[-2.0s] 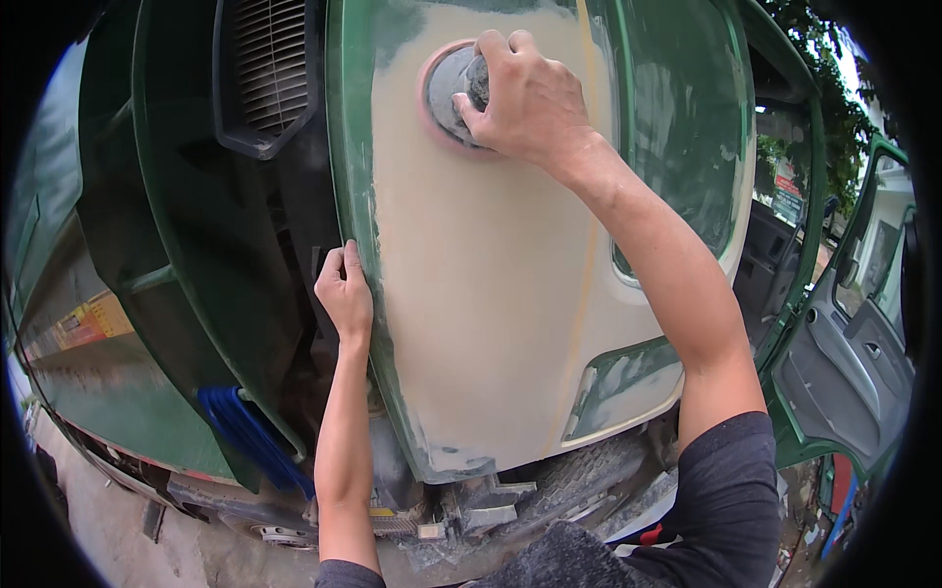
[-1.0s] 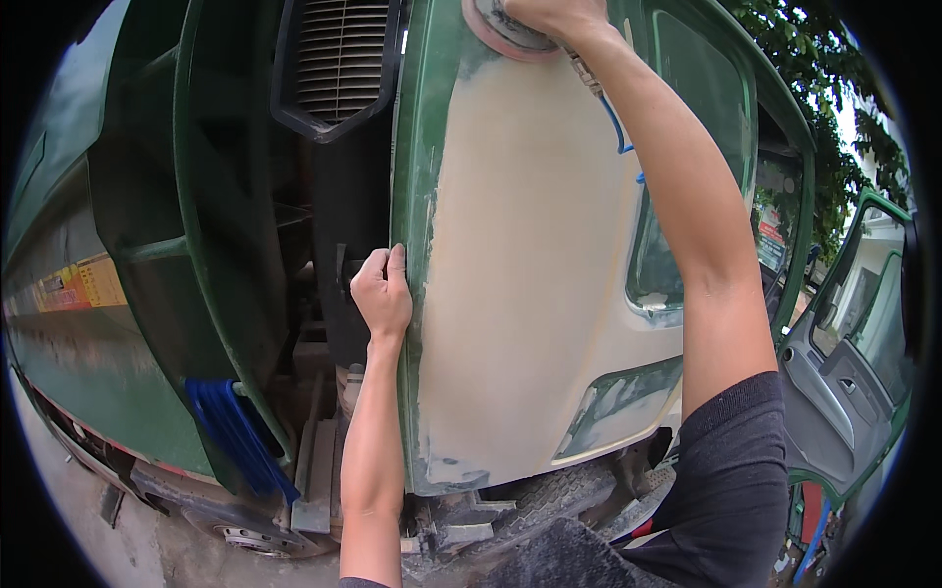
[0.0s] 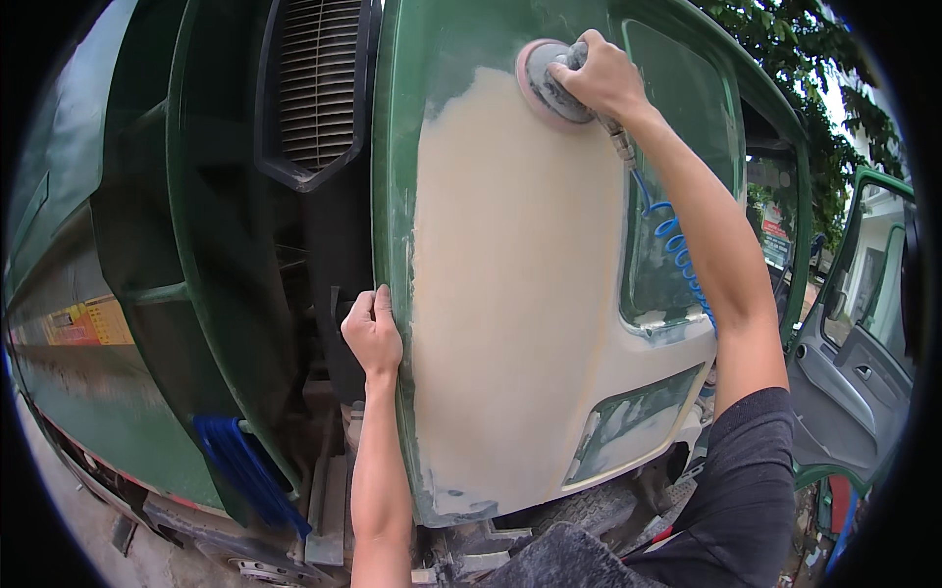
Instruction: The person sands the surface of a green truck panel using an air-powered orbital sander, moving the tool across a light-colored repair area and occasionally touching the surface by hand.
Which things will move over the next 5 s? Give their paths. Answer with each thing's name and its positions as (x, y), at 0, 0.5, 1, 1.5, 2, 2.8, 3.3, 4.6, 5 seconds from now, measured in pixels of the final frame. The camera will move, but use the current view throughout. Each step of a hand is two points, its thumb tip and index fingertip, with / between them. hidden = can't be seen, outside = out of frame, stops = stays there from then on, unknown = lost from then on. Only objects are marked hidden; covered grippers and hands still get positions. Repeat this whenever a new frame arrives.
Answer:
gray air-powered orbital sander with pink pad and blue hose: (559, 81) (586, 72) (501, 131) (544, 130) (552, 82) (552, 103) (501, 244) (514, 266) (542, 413)
left hand: (383, 285)/(385, 308) (383, 284)/(386, 308) (362, 291)/(367, 319) (353, 290)/(359, 322) (367, 292)/(375, 317) (381, 286)/(386, 314) (372, 286)/(381, 308) (371, 283)/(379, 300) (377, 283)/(385, 299)
right hand: (559, 64)/(584, 47) (570, 54)/(598, 38) (507, 121)/(533, 89) (540, 138)/(563, 109) (557, 66)/(573, 47) (564, 87)/(584, 73) (502, 255)/(521, 224) (545, 235)/(566, 210) (531, 417)/(548, 404)

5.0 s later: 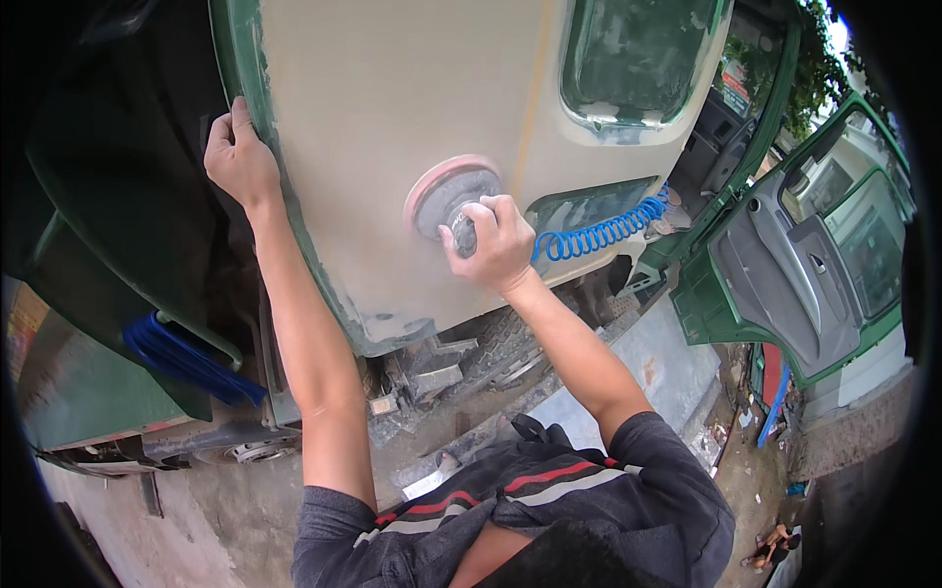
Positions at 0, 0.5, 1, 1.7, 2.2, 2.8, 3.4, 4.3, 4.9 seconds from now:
gray air-powered orbital sander with pink pad and blue hose: (461, 213) (487, 1) (462, 169) (458, 160) (454, 161) (456, 200) (458, 151) (467, 50) outside
left hand: (237, 96)/(253, 112) (242, 98)/(257, 112) (238, 100)/(253, 114) (231, 105)/(248, 117) (448, 257)/(388, 214) (477, 248)/(422, 212) (470, 201)/(423, 161) (466, 83)/(442, 51) outside
right hand: (448, 219)/(466, 201) outside (446, 170)/(470, 148) (445, 169)/(469, 148) (438, 188)/(468, 161) (447, 232)/(464, 206) (443, 184)/(465, 156) (463, 80)/(493, 55) outside

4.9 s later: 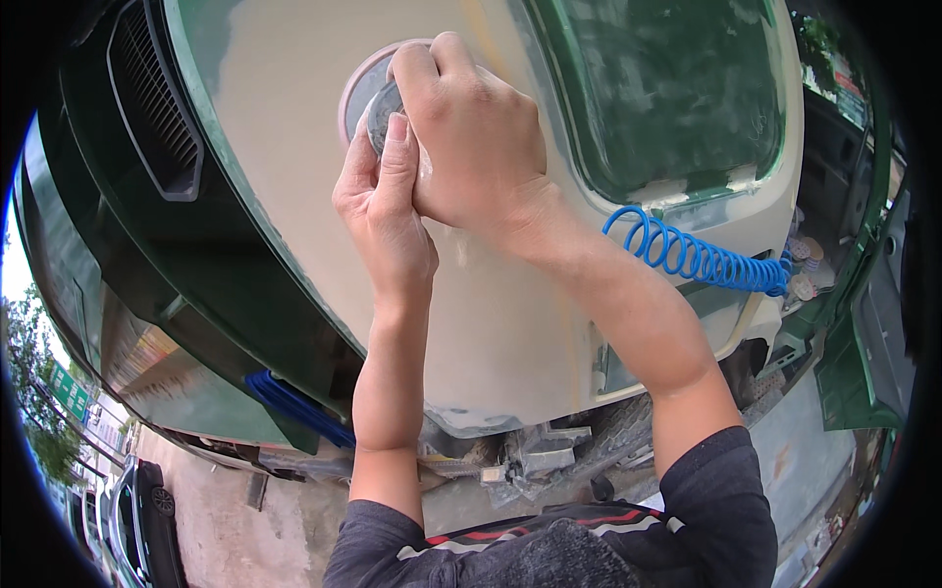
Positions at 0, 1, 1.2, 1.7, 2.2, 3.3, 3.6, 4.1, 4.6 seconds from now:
gray air-powered orbital sander with pink pad and blue hose: (395, 109) (433, 150) (441, 159) (427, 183) (479, 272) (503, 304) (486, 335) (530, 370) (523, 373)
left hand: (386, 123)/(394, 94) (357, 31)/(375, 2) (381, 75)/(397, 39) (452, 188)/(454, 154) (506, 311)/(487, 264) (521, 351)/(512, 304) (370, 118)/(320, 68) outside (466, 274)/(456, 227)
right hand: (406, 126)/(419, 81) (377, 27)/(400, 1) (399, 69)/(417, 39) (429, 191)/(438, 144) (471, 299)/(482, 261) (501, 316)/(523, 296) (487, 353)/(497, 337) (521, 387)/(526, 377) (517, 390)/(519, 380)

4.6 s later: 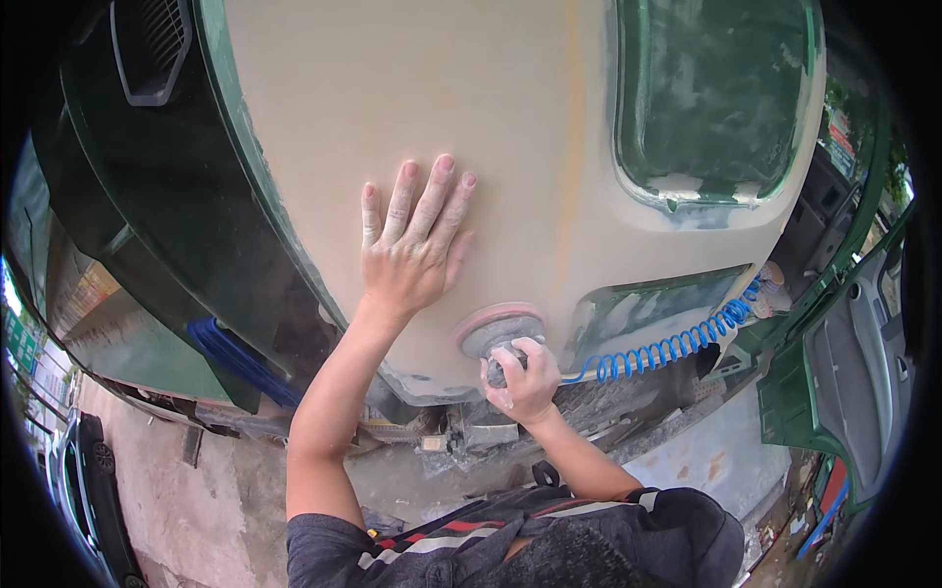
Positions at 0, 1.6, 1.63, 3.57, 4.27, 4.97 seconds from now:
gray air-powered orbital sander with pink pad and blue hose: (500, 344) (480, 168) (480, 215) hidden hidden (381, 16)
left hand: (462, 229)/(465, 175) (363, 311)/(354, 302) (364, 310)/(356, 302) (355, 293)/(362, 314) (367, 296)/(368, 317) (352, 292)/(359, 317)
right hand: (491, 362)/(498, 351) (470, 170)/(495, 138) (474, 223)/(497, 202) outside unknown

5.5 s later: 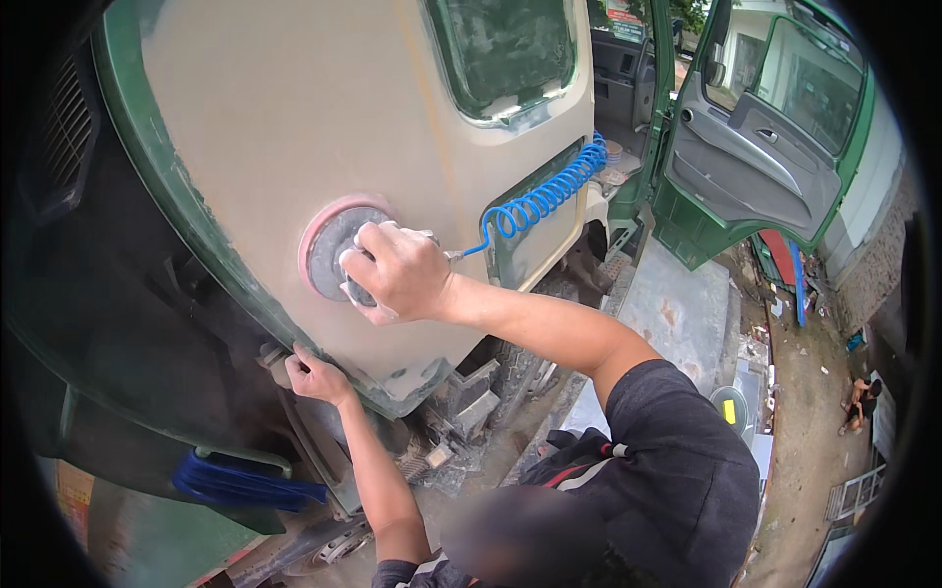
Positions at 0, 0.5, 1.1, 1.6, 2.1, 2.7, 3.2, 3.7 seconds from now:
gray air-powered orbital sander with pink pad and blue hose: (353, 254) (245, 54) (361, 290) (286, 72) (275, 58) (367, 313) (275, 93) hidden
left hand: (295, 342)/(312, 361) (250, 298)/(208, 274) (355, 306)/(321, 303) (318, 29)/(298, 15) outside (407, 349)/(381, 330) (282, 33)/(270, 9) unknown
right hand: (362, 288)/(363, 265) (239, 76)/(253, 27) (363, 328)/(360, 311) (284, 83)/(281, 58) outside (373, 337)/(376, 327) (246, 76)/(247, 46) (247, 108)/(235, 69)

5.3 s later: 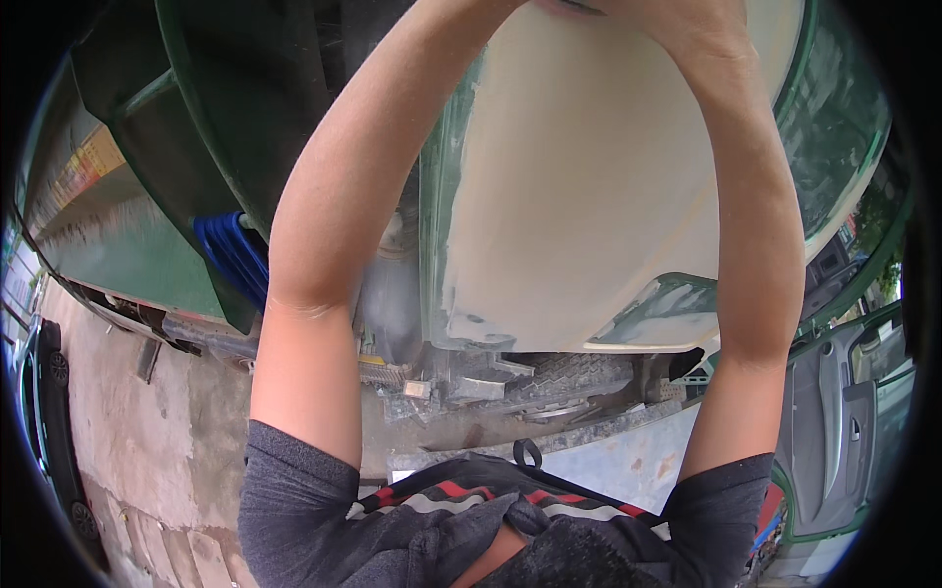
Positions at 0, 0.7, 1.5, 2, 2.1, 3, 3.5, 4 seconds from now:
gray air-powered orbital sander with pink pad and blue hose: (571, 6) (526, 241) (585, 211) (628, 190) (637, 186) (624, 256) (726, 40) (762, 72)
right hand: outside (511, 272)/(523, 270) (642, 104)/(674, 73) (686, 103)/(701, 95) (640, 176)/(653, 172) (606, 250)/(611, 253) (687, 66)/(693, 66) (714, 74)/(728, 82)

